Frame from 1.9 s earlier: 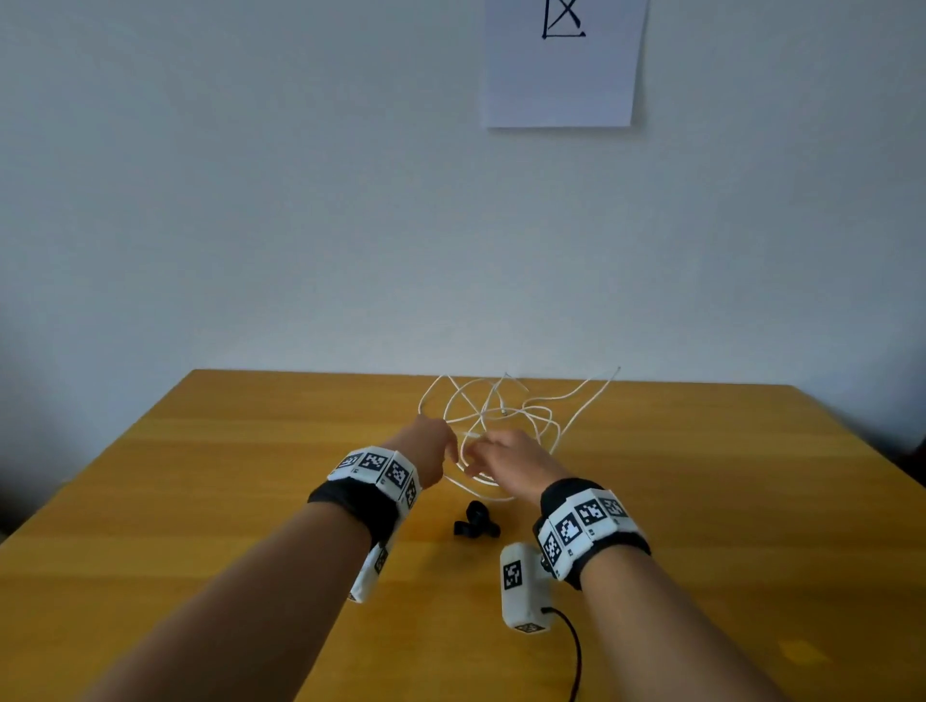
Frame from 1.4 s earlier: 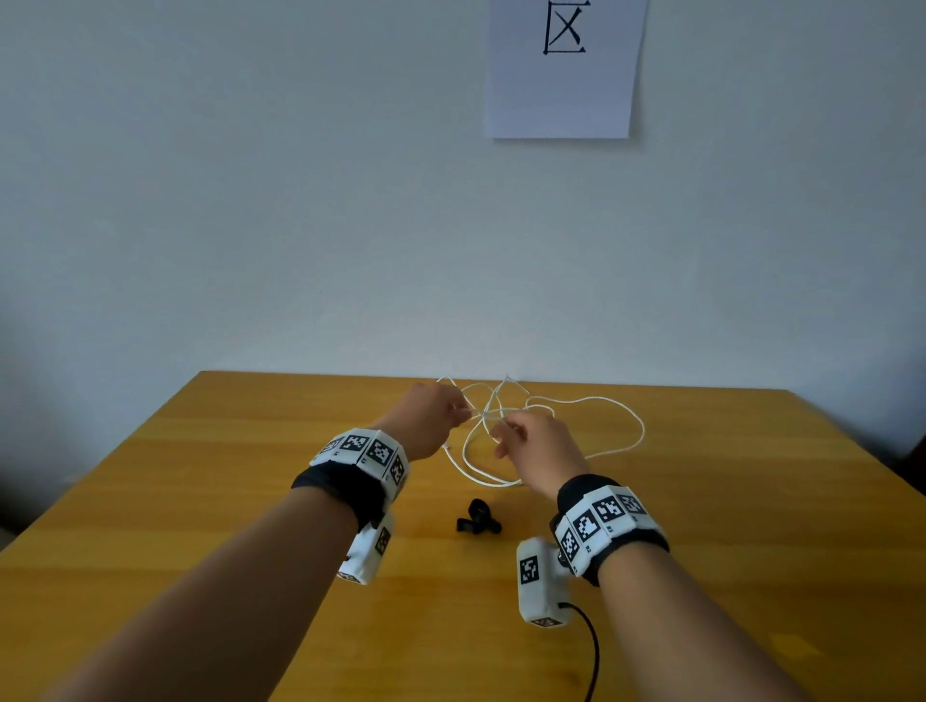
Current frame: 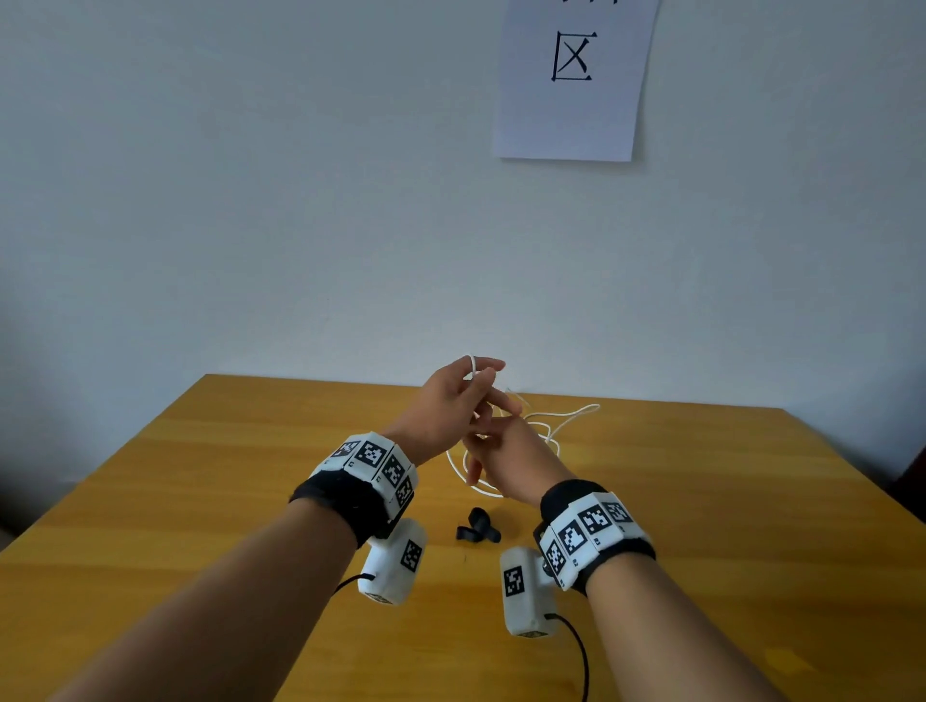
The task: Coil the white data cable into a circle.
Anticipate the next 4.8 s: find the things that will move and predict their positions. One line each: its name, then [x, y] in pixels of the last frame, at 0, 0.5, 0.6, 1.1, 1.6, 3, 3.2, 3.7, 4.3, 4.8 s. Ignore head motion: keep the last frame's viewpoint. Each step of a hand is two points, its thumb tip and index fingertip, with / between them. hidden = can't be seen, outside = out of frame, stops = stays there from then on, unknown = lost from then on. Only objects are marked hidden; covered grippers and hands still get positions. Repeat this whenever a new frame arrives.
white data cable: [506, 420] [496, 414] [496, 411] [483, 434] [488, 432] [485, 421] [482, 445] [489, 452] [482, 444] [476, 448]
left hand: [490, 369]/[503, 367] [475, 388]/[470, 369] [472, 396]/[467, 383] [469, 399]/[437, 444] [451, 371]/[423, 398] [478, 410]/[472, 431] [462, 417]/[458, 441] [469, 406]/[434, 428] [441, 347]/[414, 384] [474, 341]/[515, 377]
right hand: [466, 431]/[457, 452] [457, 444]/[451, 448] [460, 444]/[458, 453] [479, 429]/[486, 442] [509, 398]/[502, 434] [473, 445]/[474, 465] [472, 442]/[490, 460] [491, 413]/[495, 442] [503, 398]/[503, 442] [489, 433]/[481, 466]

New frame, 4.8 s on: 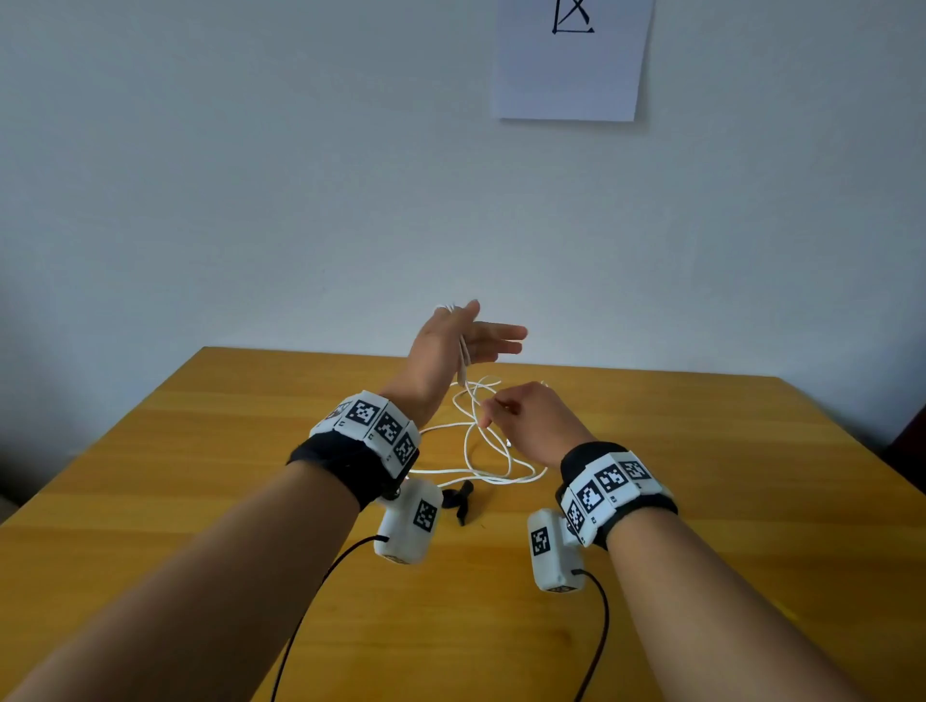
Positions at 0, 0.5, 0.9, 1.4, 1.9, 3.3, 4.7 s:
white data cable: [475, 412] [477, 435] [483, 432] [485, 418] [486, 399] [484, 410] [491, 427]
left hand: [472, 306]/[513, 342] [514, 363]/[492, 388] [492, 377]/[451, 413] [474, 331]/[446, 355] [455, 297]/[441, 327] [461, 351]/[440, 369] [437, 317]/[424, 361]
right hand: [487, 399]/[480, 431] [494, 403]/[493, 413] [497, 392]/[499, 392] [509, 352]/[506, 378] [493, 343]/[490, 385] [515, 377]/[505, 385] [520, 367]/[507, 355]

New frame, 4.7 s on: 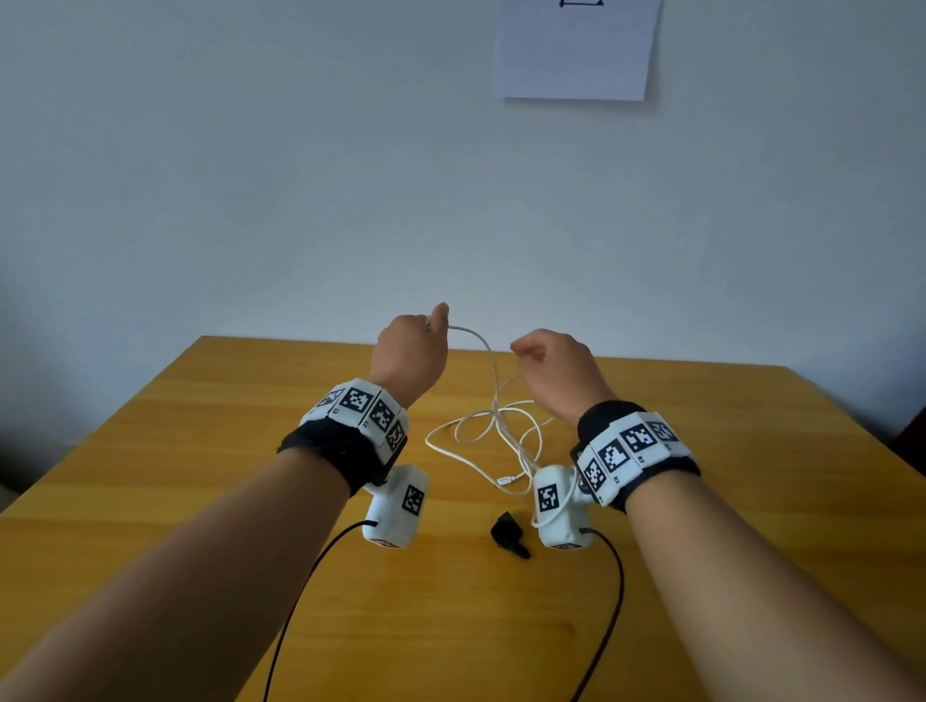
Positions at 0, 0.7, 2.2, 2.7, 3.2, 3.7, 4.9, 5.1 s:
white data cable: [495, 417] [489, 418] [484, 433] [491, 418] [495, 420] [496, 429] [475, 399] [469, 379]
left hand: [440, 303]/[426, 349] [462, 289]/[459, 315] [455, 315]/[422, 342] [394, 304]/[389, 330] [354, 291]/[358, 314] [444, 308]/[434, 332] [469, 297]/[430, 332] [451, 293]/[441, 325]
right hand: [525, 355]/[511, 343] [487, 349]/[473, 372] [472, 405]/[501, 384] [551, 383]/[564, 412] [609, 429]/[611, 448] [572, 434]/[579, 445] [474, 373]/[490, 402] [473, 382]/[495, 415]

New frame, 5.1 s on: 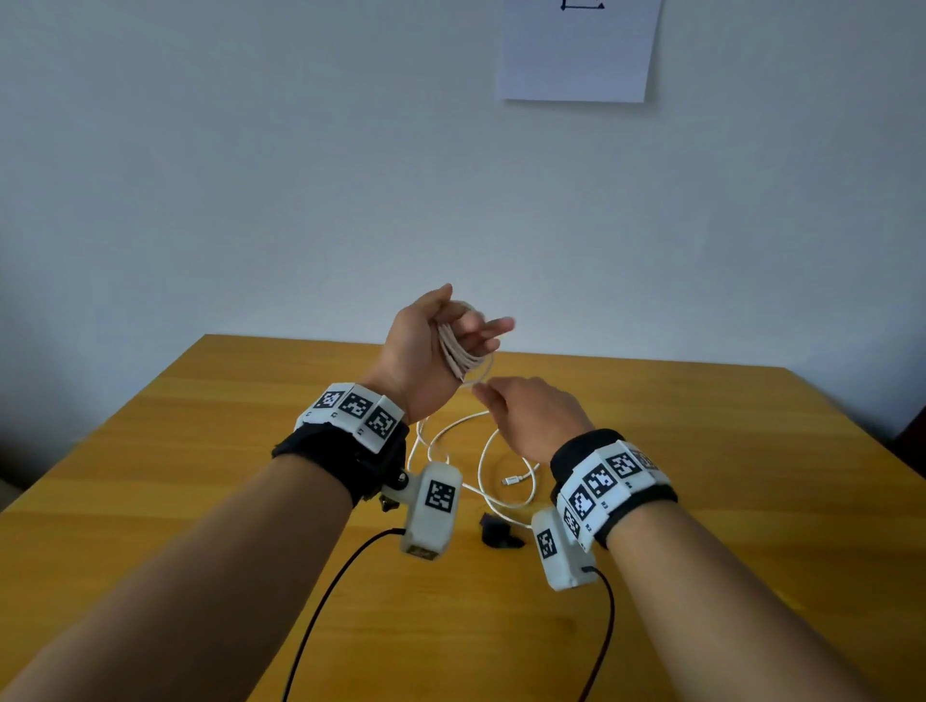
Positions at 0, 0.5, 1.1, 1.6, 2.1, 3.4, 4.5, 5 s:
white data cable: [470, 376] [479, 414] [490, 412] [500, 423] [478, 408] [483, 426] [473, 426] [473, 431]
left hand: [453, 291]/[443, 323] [480, 322]/[470, 358] [468, 348]/[444, 383] [469, 348]/[430, 380] [478, 363]/[453, 385] [437, 304]/[421, 334] [478, 360]/[456, 391] [465, 337]/[426, 384]
right hand: [475, 380]/[496, 413] [494, 385]/[540, 432] [559, 368]/[578, 424] [608, 409]/[614, 443] [505, 396]/[495, 358] [559, 387]/[553, 395] [491, 400]/[501, 378] [505, 378]/[502, 398]

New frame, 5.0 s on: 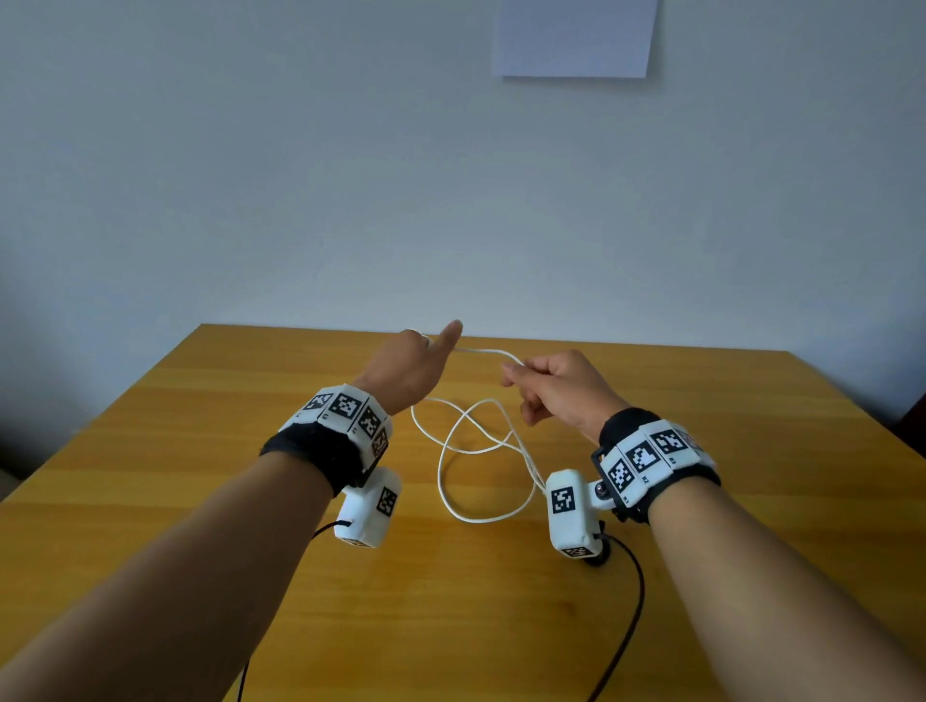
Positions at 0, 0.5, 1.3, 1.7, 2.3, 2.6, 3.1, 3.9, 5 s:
white data cable: [472, 417] [480, 413] [456, 430] [439, 430] [442, 456] [483, 458] [474, 408] [453, 360] [458, 392]
left hand: [463, 322]/[423, 370] [480, 315]/[449, 348] [463, 261]/[508, 309] [488, 315]/[460, 340] [473, 314]/[446, 362] [465, 309]/[413, 357] [470, 322]/[421, 343] [460, 259]/[503, 321] [476, 343]/[428, 379]
right hand: [504, 363]/[501, 384] [510, 329]/[501, 353] [461, 386]/[468, 384] [470, 361]/[465, 368] [467, 352]/[465, 368] [480, 346]/[476, 368] [481, 319]/[482, 351] [423, 409]/[441, 404] [467, 363]/[471, 347]

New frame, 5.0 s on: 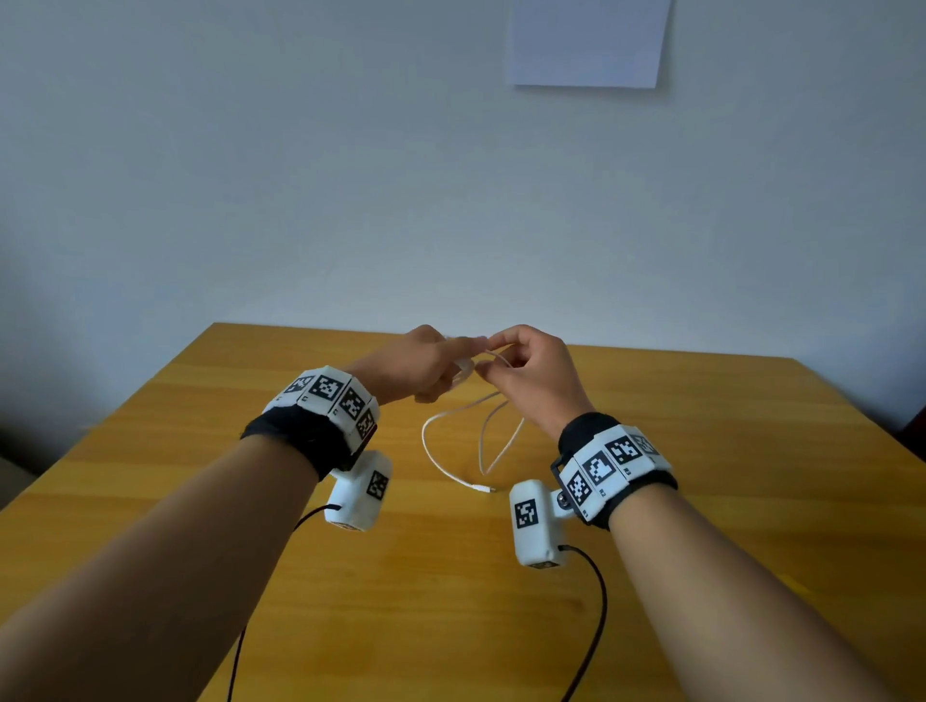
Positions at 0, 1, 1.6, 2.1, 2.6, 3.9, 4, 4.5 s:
white data cable: [470, 391] [450, 298] [444, 321] [446, 395] [472, 397] [471, 336] [471, 336] [479, 316]
left hand: [489, 343]/[442, 378] [426, 231]/[465, 266] [491, 336]/[453, 369] [468, 362]/[417, 393] [486, 379]/[438, 373] [471, 302]/[424, 319] [470, 302]/[424, 317] [468, 279]/[422, 305]
right hand: [479, 364]/[483, 347] [449, 399]/[447, 404] [467, 406]/[476, 418] [464, 409]/[461, 408] [476, 383]/[484, 395] [467, 369]/[458, 386] [487, 360]/[462, 383] [469, 378]/[461, 393]

